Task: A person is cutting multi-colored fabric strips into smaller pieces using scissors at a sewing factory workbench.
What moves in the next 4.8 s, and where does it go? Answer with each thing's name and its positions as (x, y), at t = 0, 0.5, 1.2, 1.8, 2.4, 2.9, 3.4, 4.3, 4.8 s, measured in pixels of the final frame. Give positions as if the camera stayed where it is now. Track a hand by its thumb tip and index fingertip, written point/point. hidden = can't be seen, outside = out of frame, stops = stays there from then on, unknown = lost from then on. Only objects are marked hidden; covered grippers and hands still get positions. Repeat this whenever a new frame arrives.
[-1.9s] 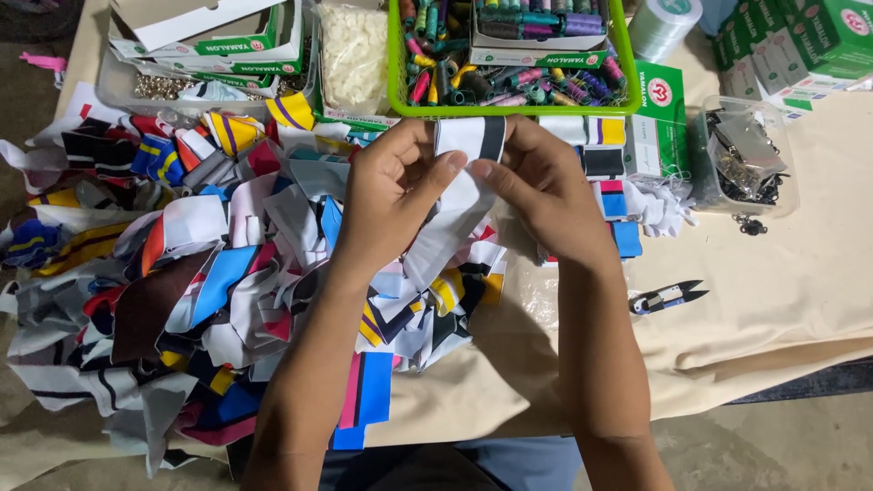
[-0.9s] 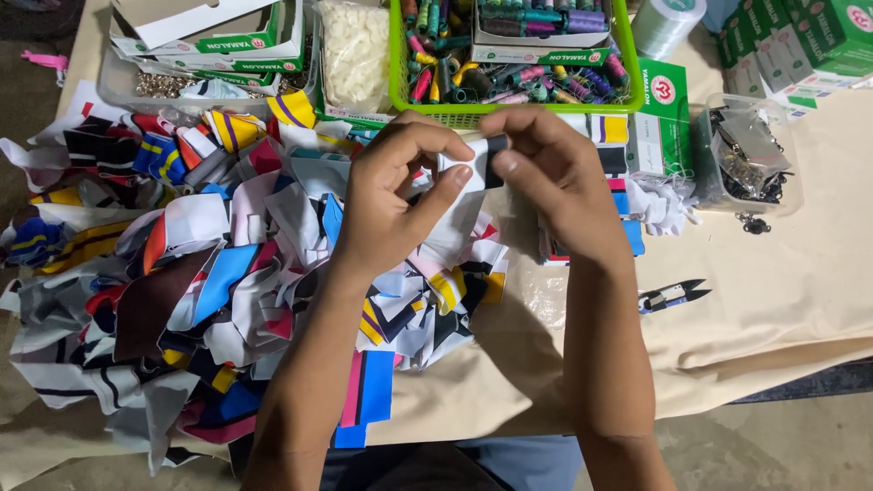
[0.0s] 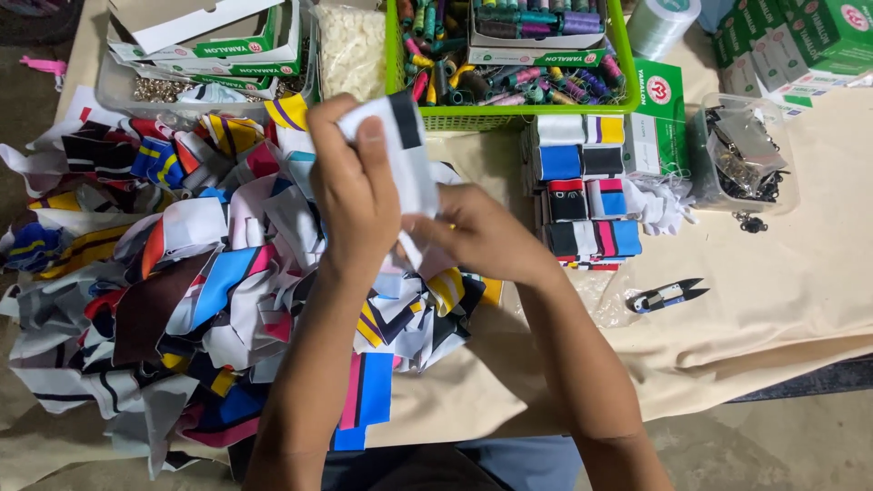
white fabric strip with black edge stripe: (398, 157) (430, 148) (469, 166) (462, 165) (466, 180) (464, 177) (459, 170) (440, 153) (471, 190)
left hand: (367, 130)/(366, 110) (415, 138)/(419, 135) (455, 164)/(462, 142) (446, 157)/(451, 136) (453, 174)/(456, 147) (465, 175)/(463, 159) (449, 151)/(451, 144) (435, 143)/(430, 128) (455, 161)/(467, 153)
right hand: (406, 226)/(395, 236) (460, 170)/(454, 109) (487, 149)/(478, 140) (476, 161)/(466, 146) (484, 162)/(475, 139) (513, 160)/(487, 118) (477, 151)/(476, 124) (457, 172)/(457, 106) (487, 145)/(478, 143)

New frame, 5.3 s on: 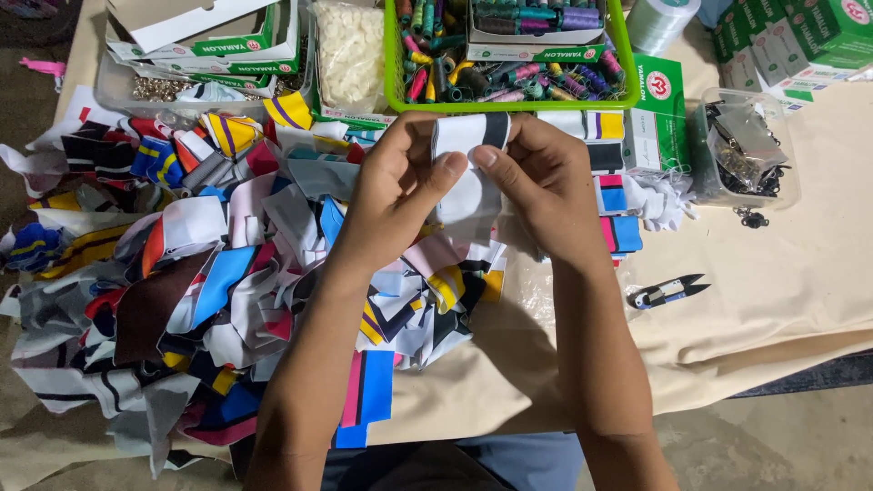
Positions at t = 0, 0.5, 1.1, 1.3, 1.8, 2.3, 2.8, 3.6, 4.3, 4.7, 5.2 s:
white fabric strip with black edge stripe: (468, 157) (464, 167) (455, 165) (457, 165) (449, 154) (468, 160) (479, 171) (461, 152) (485, 159) (465, 152) (453, 149)
left hand: (460, 158)/(463, 128) (446, 176)/(454, 148) (455, 168)/(448, 123) (444, 151)/(447, 135) (436, 146)/(433, 128) (452, 159)/(445, 138) (456, 173)/(462, 140) (448, 143)/(442, 137) (461, 158)/(460, 131) (453, 155)/(447, 138) (436, 139)/(436, 131)
right hand: (482, 150)/(476, 152) (476, 162)/(466, 144) (476, 154)/(467, 132) (471, 154)/(473, 120) (456, 151)/(436, 153) (482, 142)/(465, 138) (514, 165)/(487, 134) (471, 159)/(463, 143) (513, 155)/(485, 121) (494, 139)/(481, 101) (464, 149)/(459, 134)

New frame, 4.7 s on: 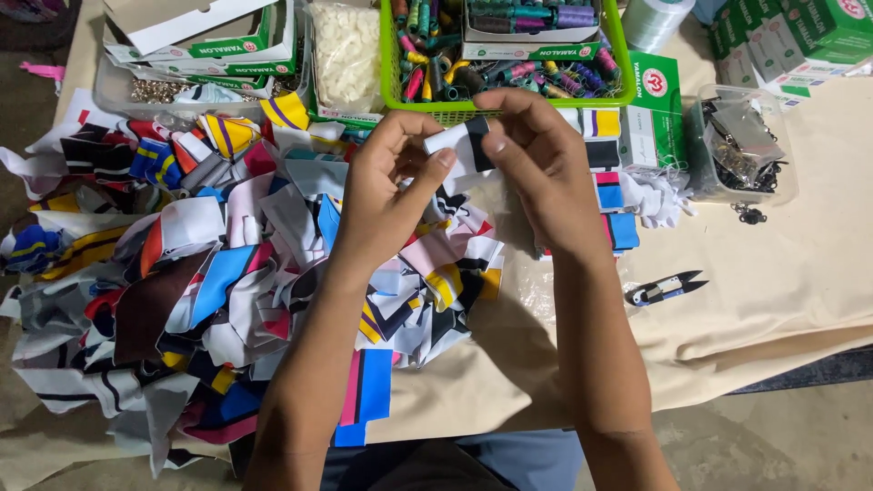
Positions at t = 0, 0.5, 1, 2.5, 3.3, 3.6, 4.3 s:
white fabric strip with black edge stripe: (462, 150) (450, 147) (450, 152) (450, 148) (615, 139) (630, 185) (608, 190)
left hand: (450, 153)/(444, 136) (433, 137)/(433, 129) (432, 135)/(431, 120) (441, 148)/(440, 132) (492, 162)/(492, 143) (466, 150)/(471, 136) (461, 148)/(464, 126)
right hand: (490, 137)/(478, 99) (461, 147)/(456, 132) (438, 168)/(433, 151) (460, 144)/(450, 141) (622, 123)/(618, 117) (627, 173)/(625, 171) (599, 176)/(617, 158)

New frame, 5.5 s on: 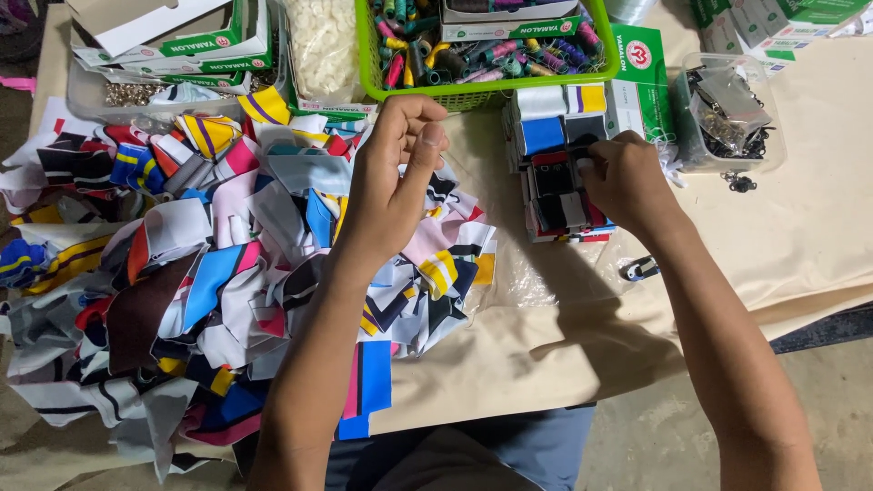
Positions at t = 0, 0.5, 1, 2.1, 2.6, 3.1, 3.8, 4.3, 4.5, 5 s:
white fabric strip with black edge stripe: hidden hidden (449, 222) (450, 198) (384, 180) (467, 198) (417, 204) (441, 210) stops
left hand: (436, 131)/(440, 114) (430, 127)/(441, 117) (421, 229)/(407, 216) (427, 209)/(418, 214) (362, 173)/(336, 127) (432, 210)/(425, 210) (406, 190)/(414, 187) (446, 217)/(432, 189) (444, 217)/(444, 206) (436, 212)/(438, 201)
right hand: (590, 165)/(587, 155) (594, 173)/(579, 163) (495, 239)/(484, 220) (480, 169)/(474, 169) (410, 258)/(401, 265) (463, 208)/(455, 147) (436, 228)/(432, 224) (446, 222)/(447, 196) (445, 219)/(442, 184) (451, 205)/(449, 197)

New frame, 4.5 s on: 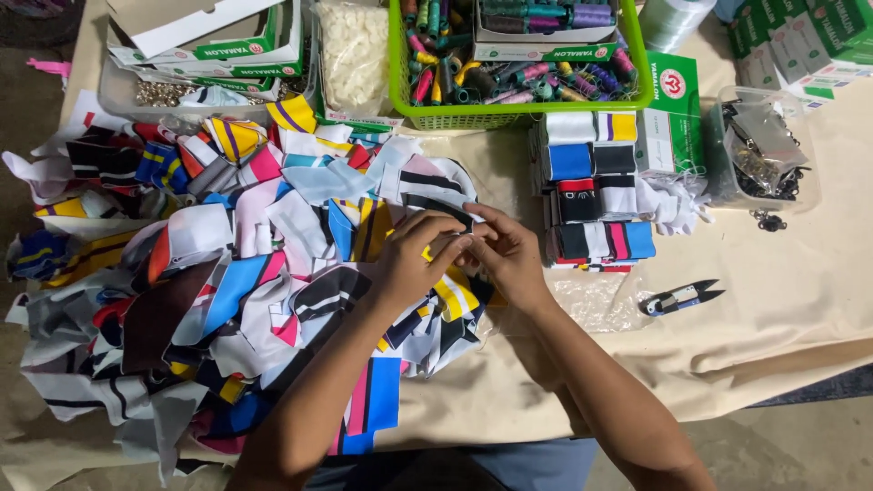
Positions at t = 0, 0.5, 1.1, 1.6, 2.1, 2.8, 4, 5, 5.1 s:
left hand: (465, 239)/(466, 228) (457, 233)/(459, 222) (458, 230)/(458, 228) (463, 235)/(458, 230) (457, 229)/(457, 224) (455, 225)/(458, 228) (462, 239)/(460, 237) (445, 236)/(455, 231) (441, 230)/(456, 230)
right hand: (465, 240)/(464, 205) (473, 227)/(471, 219) (464, 232)/(462, 218) (473, 225)/(465, 232) (473, 229)/(466, 227) (471, 230)/(465, 227) (478, 227)/(471, 224) stops

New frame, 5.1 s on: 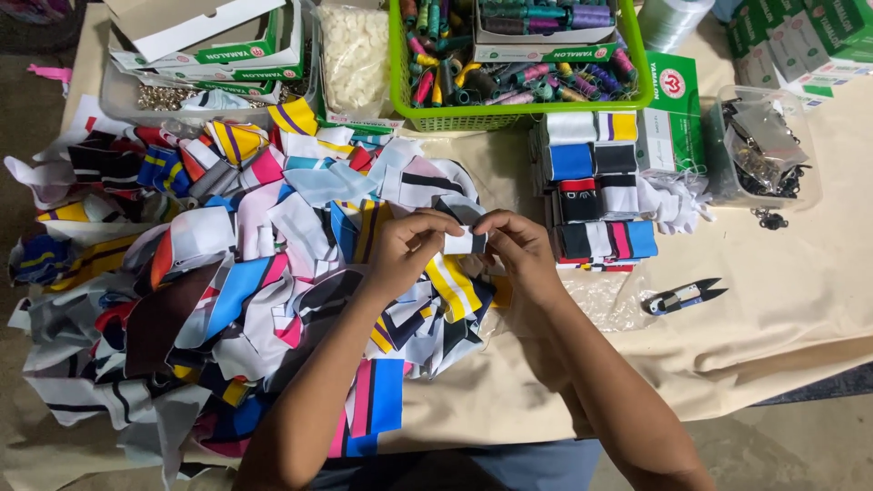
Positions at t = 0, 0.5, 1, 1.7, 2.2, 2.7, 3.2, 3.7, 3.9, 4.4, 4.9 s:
white fabric strip with black edge stripe: (464, 243) (461, 236) (496, 254) (467, 249) (467, 252) (466, 258) (466, 253) (467, 257) (465, 257) (460, 254) (458, 264)
left hand: (446, 231)/(461, 231) (460, 240)/(462, 235) (459, 309)/(480, 264) (458, 234)/(455, 229) (452, 230)/(454, 228) (457, 237)/(459, 227) (465, 241)/(457, 213) (463, 231)/(463, 223) (465, 226)/(462, 224) (459, 227)/(456, 228) (438, 218)/(453, 223)
right hand: (486, 231)/(477, 231) (471, 241)/(463, 232) (524, 207)/(520, 203) (480, 229)/(472, 225) (483, 231)/(472, 227) (491, 224)/(477, 211) (479, 229)/(472, 224) (477, 231)/(469, 228) (479, 228)/(471, 226) (477, 234)/(470, 227) (490, 234)/(469, 229)

